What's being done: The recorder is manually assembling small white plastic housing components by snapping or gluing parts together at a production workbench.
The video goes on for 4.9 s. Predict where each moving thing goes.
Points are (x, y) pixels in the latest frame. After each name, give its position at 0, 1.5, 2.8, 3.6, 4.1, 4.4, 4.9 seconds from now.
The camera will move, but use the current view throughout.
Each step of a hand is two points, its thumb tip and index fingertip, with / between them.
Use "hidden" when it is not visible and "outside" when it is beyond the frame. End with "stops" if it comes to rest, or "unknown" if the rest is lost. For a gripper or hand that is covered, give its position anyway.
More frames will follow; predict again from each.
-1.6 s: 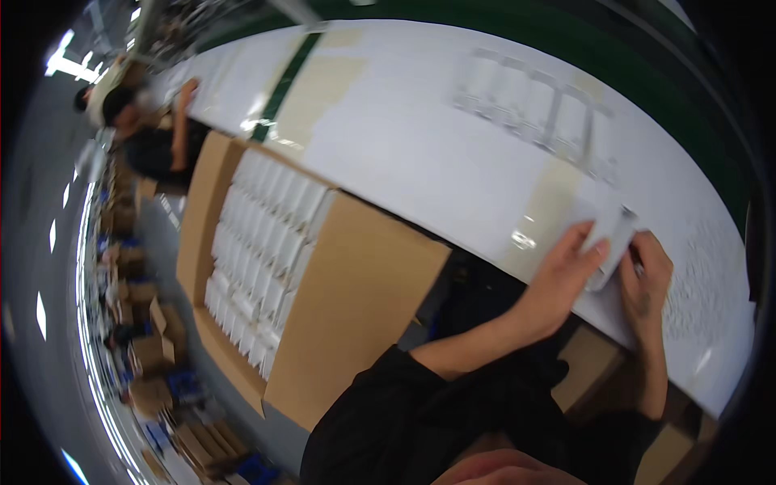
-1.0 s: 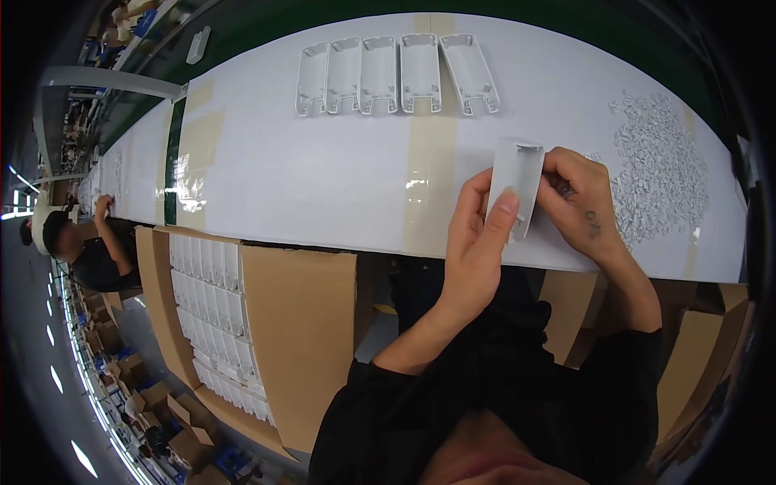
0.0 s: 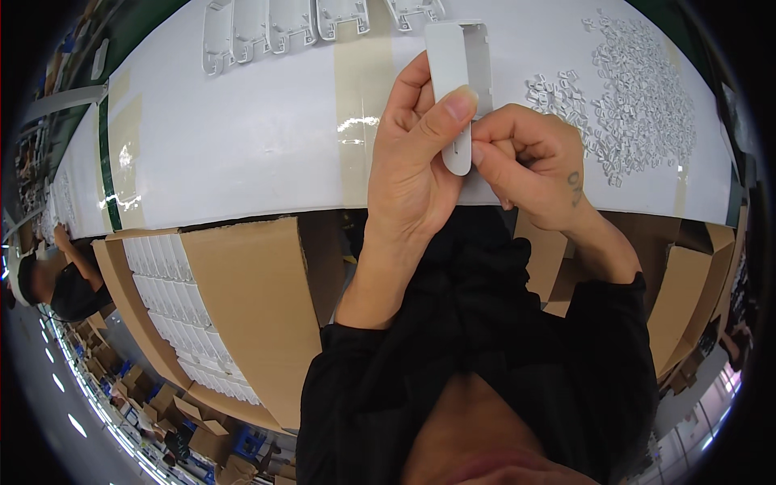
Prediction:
white plastic housing: (458, 87) hidden (350, 111) (334, 97) (333, 103) (301, 99) outside
left hand: (460, 106)/(445, 57) (482, 184)/(491, 176) (338, 131)/(329, 105) (357, 120)/(353, 87) (384, 134)/(361, 83) (372, 132)/(357, 81) (316, 119)/(292, 91)
right hand: (477, 158)/(473, 160) (523, 178)/(520, 167) (548, 85)/(541, 78) (536, 76)/(539, 76) (379, 74)/(376, 79) (359, 80)/(359, 81) outside

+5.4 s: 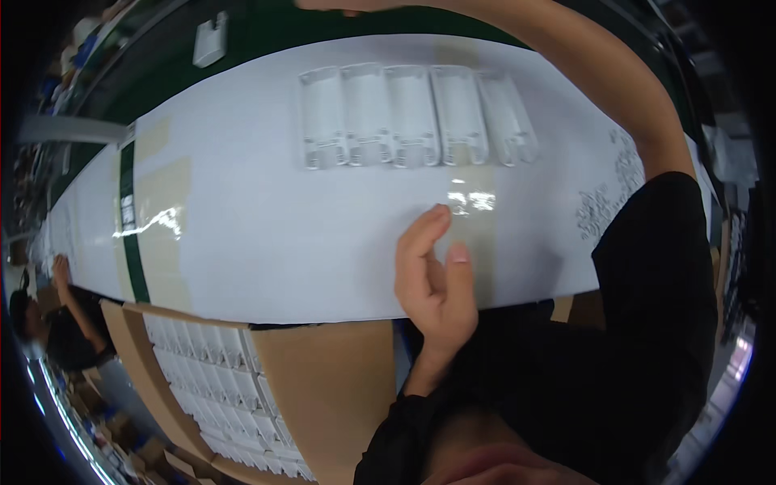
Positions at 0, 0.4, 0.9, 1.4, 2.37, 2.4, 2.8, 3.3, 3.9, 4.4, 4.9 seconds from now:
white plastic housing: (508, 116) (534, 151) (478, 218) (469, 209) (574, 225) (575, 226) (594, 232) (582, 223) (558, 249) (570, 251) (568, 252)
left hand: (462, 252)/(447, 219) (493, 238)/(463, 196) (482, 241)/(477, 193) (472, 246)/(447, 197) (574, 235)/(568, 193) (574, 237)/(567, 194) (584, 247)/(572, 195) (586, 239)/(563, 192) (550, 281)/(567, 255) (559, 277)/(561, 277) (552, 256)/(556, 240)
right hand: (367, 21)/(372, 31) (541, 130)/(531, 122) (599, 193)/(603, 195) (591, 181)/(594, 181) (577, 257)/(570, 259) (576, 259)/(569, 261) (580, 273)/(577, 273) (576, 267)/(576, 264) (567, 278)/(569, 273) (574, 278)/(577, 277) (610, 212)/(612, 216)

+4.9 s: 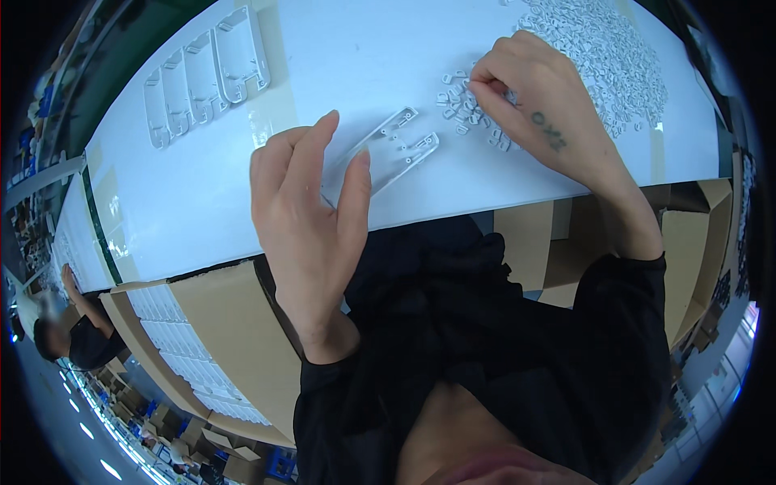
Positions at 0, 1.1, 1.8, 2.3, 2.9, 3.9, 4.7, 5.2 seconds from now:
white plastic housing: (378, 155) (268, 145) (292, 141) (288, 129) outside outside outside hidden
white plastic housing: (240, 53) (240, 53) (240, 53) (240, 53) (240, 53) (306, 135) (361, 131) (332, 121)
left hand: (363, 166)/(360, 144) (283, 151)/(297, 114) (329, 157)/(314, 107) (328, 146)/(320, 98) (311, 132)/(292, 94) (277, 155)/(300, 111) (337, 139)/(367, 92) (318, 135)/(333, 88)
right hand: (481, 85)/(487, 90) (477, 75)/(480, 76) (324, 106)/(319, 111) (326, 90)/(321, 92) outside (388, 41)/(393, 38) (414, 108)/(417, 108) (382, 173)/(375, 173)

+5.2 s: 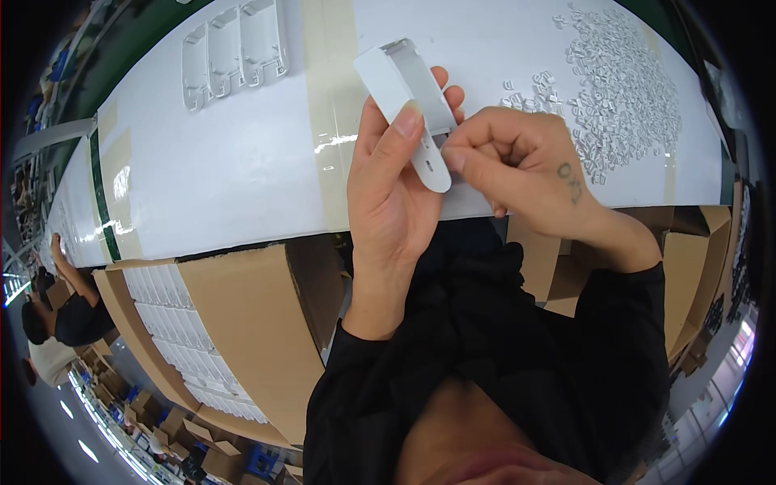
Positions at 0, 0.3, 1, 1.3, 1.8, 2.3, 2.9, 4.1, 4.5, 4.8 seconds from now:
white plastic housing: (406, 107) (416, 105) (469, 125) (564, 174) (504, 202) (442, 148) (475, 144) (444, 118) (406, 116) (390, 105)
left hand: (409, 115)/(416, 74) (422, 120)/(420, 71) (484, 160)/(458, 79) (557, 230)/(533, 131) (513, 279)/(489, 161) (447, 185)/(456, 167) (467, 185)/(478, 170) (426, 122)/(421, 111) (389, 130)/(388, 106) (396, 133)/(371, 96)
right hand: (459, 165)/(453, 164) (456, 171)/(452, 172) (491, 202)/(483, 194) (554, 228)/(568, 183) (514, 279)/(522, 265) (494, 197)/(487, 192) (521, 177)/(521, 166) (470, 114)/(473, 108) (462, 94)/(463, 87) (432, 87)/(425, 87)

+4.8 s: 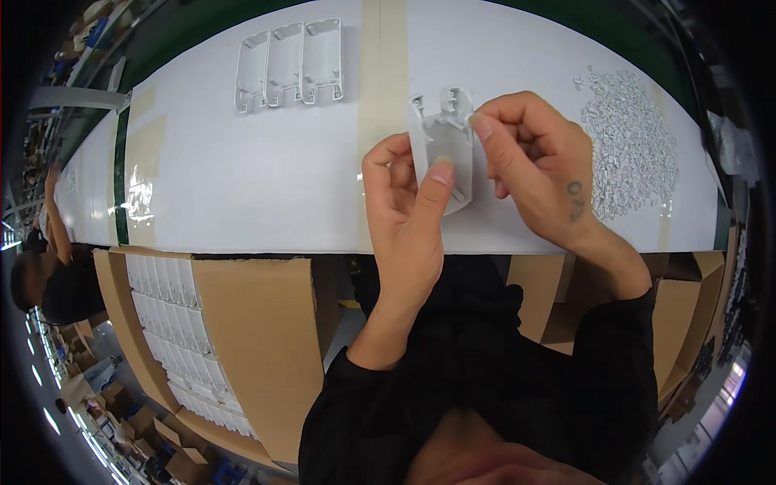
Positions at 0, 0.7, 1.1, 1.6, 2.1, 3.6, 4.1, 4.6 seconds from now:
white plastic housing: (441, 148) (430, 139) outside outside outside hidden hidden hidden
white plastic housing: (323, 61) (323, 61) (323, 61) (360, 70) (380, 157) (451, 147) (463, 147) (437, 141)
left hand: (440, 173)/(419, 136) (446, 178)/(417, 137) (407, 163)/(388, 122) (357, 176)/(339, 141) (375, 172)/(379, 131) (441, 164)/(450, 121) (463, 170)/(460, 125) (462, 165)/(438, 119)
right hand: (477, 138)/(470, 136) (448, 143)/(446, 150) (393, 70)/(382, 75) (359, 38)/(363, 40) (572, 121)/(571, 119) (470, 210)/(474, 216) (470, 214)/(469, 217) (478, 199)/(475, 196)

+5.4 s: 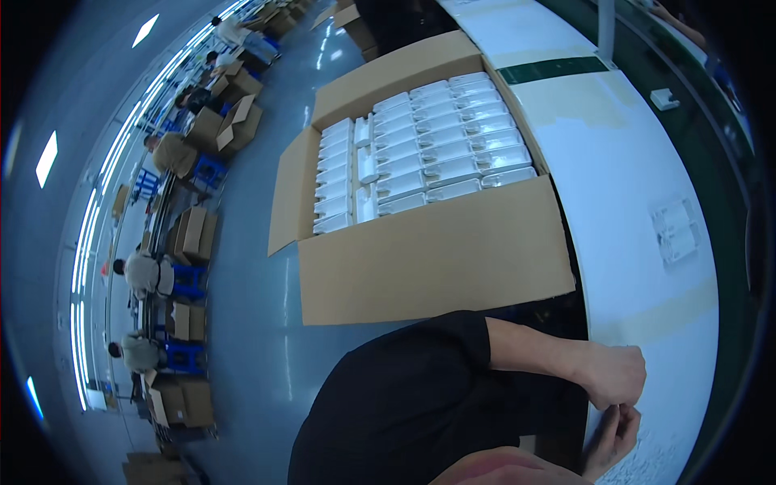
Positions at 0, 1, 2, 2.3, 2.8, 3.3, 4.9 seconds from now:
white plastic housing: hidden hidden (637, 326) (639, 329) (638, 331) (635, 330) (730, 251)
left hand: (607, 399)/(610, 390) (608, 409)/(611, 399) (643, 310)/(648, 311) (646, 312)/(650, 313) (643, 314)/(648, 319) (636, 307)/(644, 313) (652, 337)/(662, 322)
right hand: (616, 408)/(619, 399) (618, 417)/(617, 413) (640, 426)/(641, 425) (639, 423)/(640, 422) (660, 403)/(658, 404) (660, 402)/(658, 408) (732, 219)/(729, 223)

